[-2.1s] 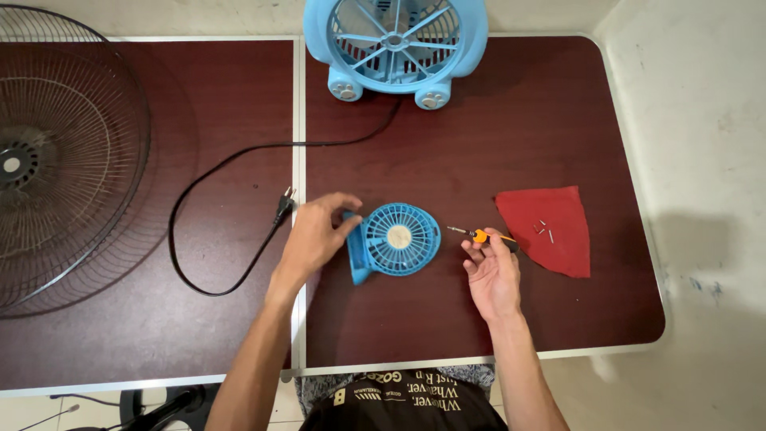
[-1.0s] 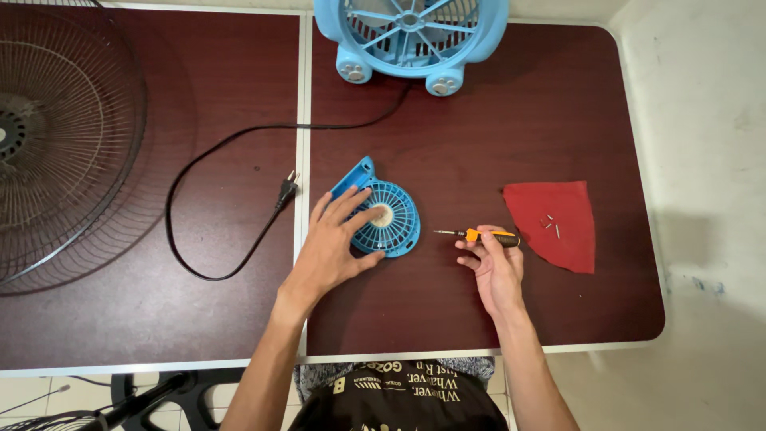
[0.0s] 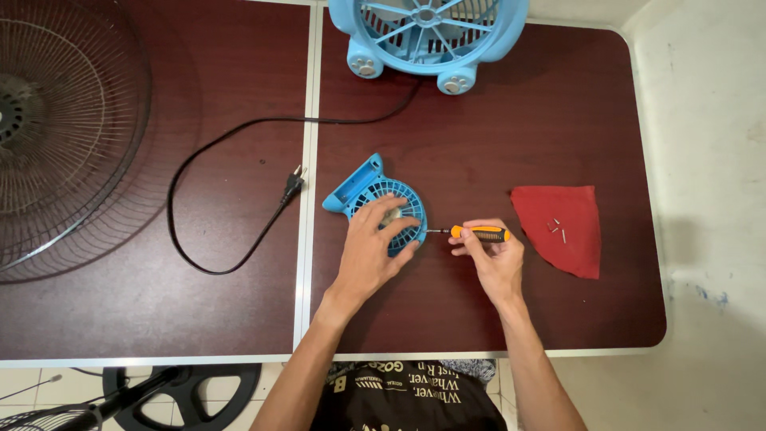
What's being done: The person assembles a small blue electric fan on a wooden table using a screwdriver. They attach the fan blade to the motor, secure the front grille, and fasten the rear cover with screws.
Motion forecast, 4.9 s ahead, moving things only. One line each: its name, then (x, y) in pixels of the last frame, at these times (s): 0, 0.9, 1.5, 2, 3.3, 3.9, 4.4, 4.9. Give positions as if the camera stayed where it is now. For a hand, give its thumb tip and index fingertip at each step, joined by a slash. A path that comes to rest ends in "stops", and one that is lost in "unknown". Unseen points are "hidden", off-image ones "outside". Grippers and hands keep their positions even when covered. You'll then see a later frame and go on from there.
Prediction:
orange and black screwdriver: (470, 232) (463, 230) (461, 229) (458, 227) (451, 224) (449, 219) (441, 218) (443, 215)
left hand: (414, 245)/(415, 226) (417, 242)/(422, 230) (422, 233)/(423, 225) (422, 236)/(423, 226) (417, 240)/(403, 219) (401, 219)/(400, 210) (449, 231)/(439, 205) (442, 225)/(440, 200)
right hand: (467, 230)/(466, 224) (454, 229)/(456, 223) (451, 228)/(454, 222) (445, 229)/(449, 221) (436, 226)/(444, 218) (421, 219)/(459, 219) (428, 221)/(454, 217) (439, 227)/(449, 197)

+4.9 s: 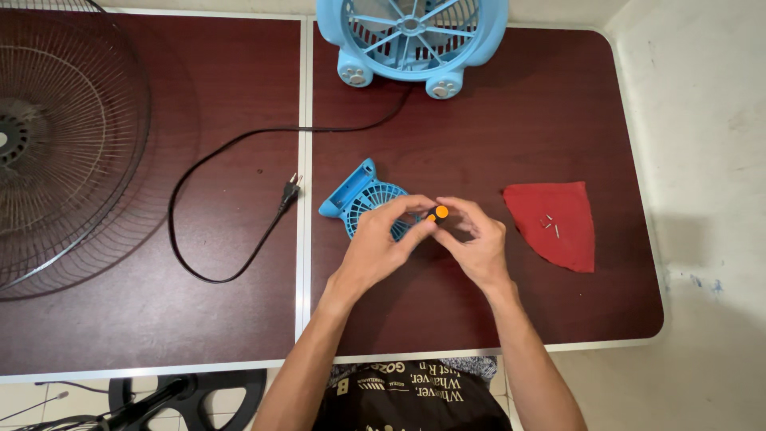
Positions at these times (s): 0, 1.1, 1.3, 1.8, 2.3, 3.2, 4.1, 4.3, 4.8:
left hand: (434, 224)/(432, 201) (431, 226)/(442, 201) (443, 236)/(443, 208) (429, 222)/(433, 205) (432, 234)/(429, 209) (423, 225)/(422, 210) (401, 229)/(400, 211) stops
right hand: (433, 228)/(441, 198) (431, 230)/(450, 194) (428, 231)/(448, 198) (446, 222)/(449, 206) (436, 225)/(439, 209) (440, 224)/(439, 204) (426, 229)/(427, 212) (444, 225)/(434, 209) (432, 227)/(432, 207)

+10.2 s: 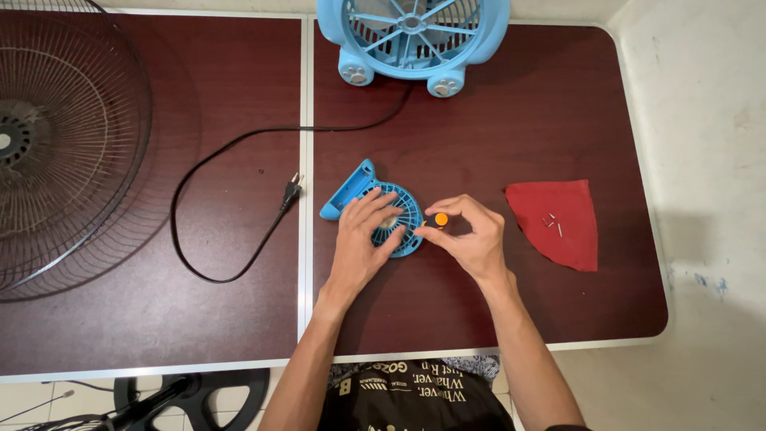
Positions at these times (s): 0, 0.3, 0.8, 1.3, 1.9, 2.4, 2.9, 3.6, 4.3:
orange and black screwdriver: (436, 221) (437, 219) (434, 225) (437, 220) (483, 213) (528, 237) (586, 237) (608, 231) (566, 239)
small metal screw: hidden hidden hidden hidden hidden hidden (568, 215) (569, 210) (536, 226)
left hand: (403, 230)/(400, 212) (402, 230)/(400, 213) (401, 230)/(399, 212) (401, 229)/(399, 212) (411, 227)/(412, 212) (495, 244)/(492, 236) (539, 233)/(540, 225) (560, 218)/(559, 211) (526, 221)/(526, 223)
right hand: (418, 228)/(439, 214) (420, 230)/(433, 202) (442, 220)/(432, 211) (427, 225)/(439, 205) (503, 201)/(502, 190) (548, 233)/(552, 217) (604, 236)/(617, 225) (626, 232)/(639, 227) (588, 236)/(600, 220)

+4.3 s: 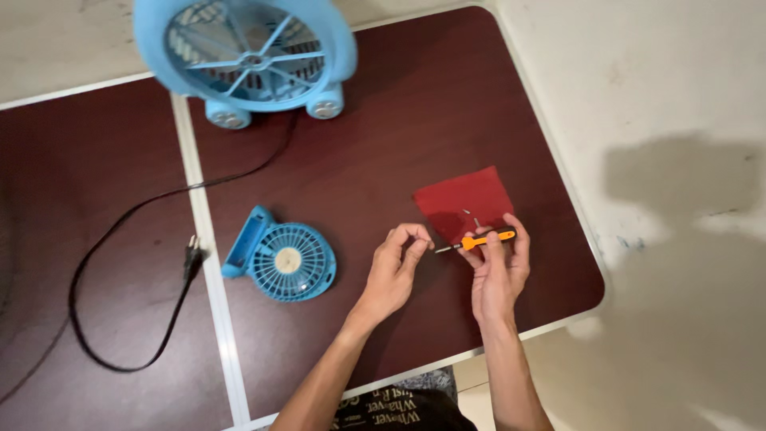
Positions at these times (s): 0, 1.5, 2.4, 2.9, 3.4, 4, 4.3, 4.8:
orange and black screwdriver: (476, 242) (337, 308) (363, 273) (352, 275) (350, 274) (354, 248) (348, 244) (340, 247)
small metal screw: (431, 244) (298, 306) (328, 275) (319, 275) (319, 276) hidden hidden hidden
left hand: (424, 239)/(426, 240) (301, 303)/(309, 303) (307, 298)/(276, 272) (309, 297)/(276, 271) (309, 297)/(277, 271) (315, 292)/(288, 273) (320, 284)/(297, 271) (320, 283)/(297, 270)
right hand: (495, 235)/(506, 215) (307, 308)/(304, 297) (339, 275)/(339, 267) (329, 277)/(328, 267) (330, 278)/(333, 267) (376, 231)/(360, 221) (369, 232)/(355, 221) (358, 241)/(344, 227)

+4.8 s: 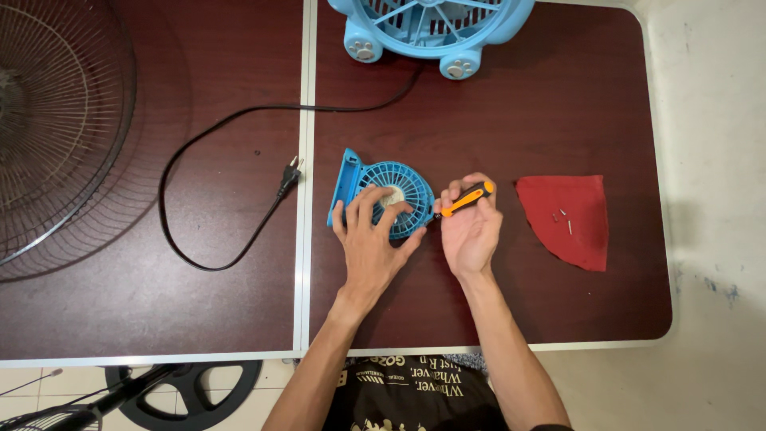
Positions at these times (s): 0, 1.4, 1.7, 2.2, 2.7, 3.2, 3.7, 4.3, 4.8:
orange and black screwdriver: (461, 201) (448, 207) (442, 212) (436, 206) (436, 207) (436, 207) (436, 208) (438, 204) (440, 210)
left hand: (422, 232)/(407, 212) (434, 222)/(436, 202) (437, 231)/(434, 203) (431, 217)/(428, 192) (428, 215)/(428, 198) (430, 220)/(425, 203) (434, 228)/(425, 204) (431, 220)/(430, 201) (437, 222)/(428, 205)
right hand: (485, 200)/(470, 182) (460, 213)/(458, 184) (439, 219)/(454, 198) (440, 215)/(446, 191) (443, 218)/(451, 190) (429, 221)/(440, 196) (427, 216)/(443, 196) (436, 213)/(449, 195) (443, 218)/(439, 194)

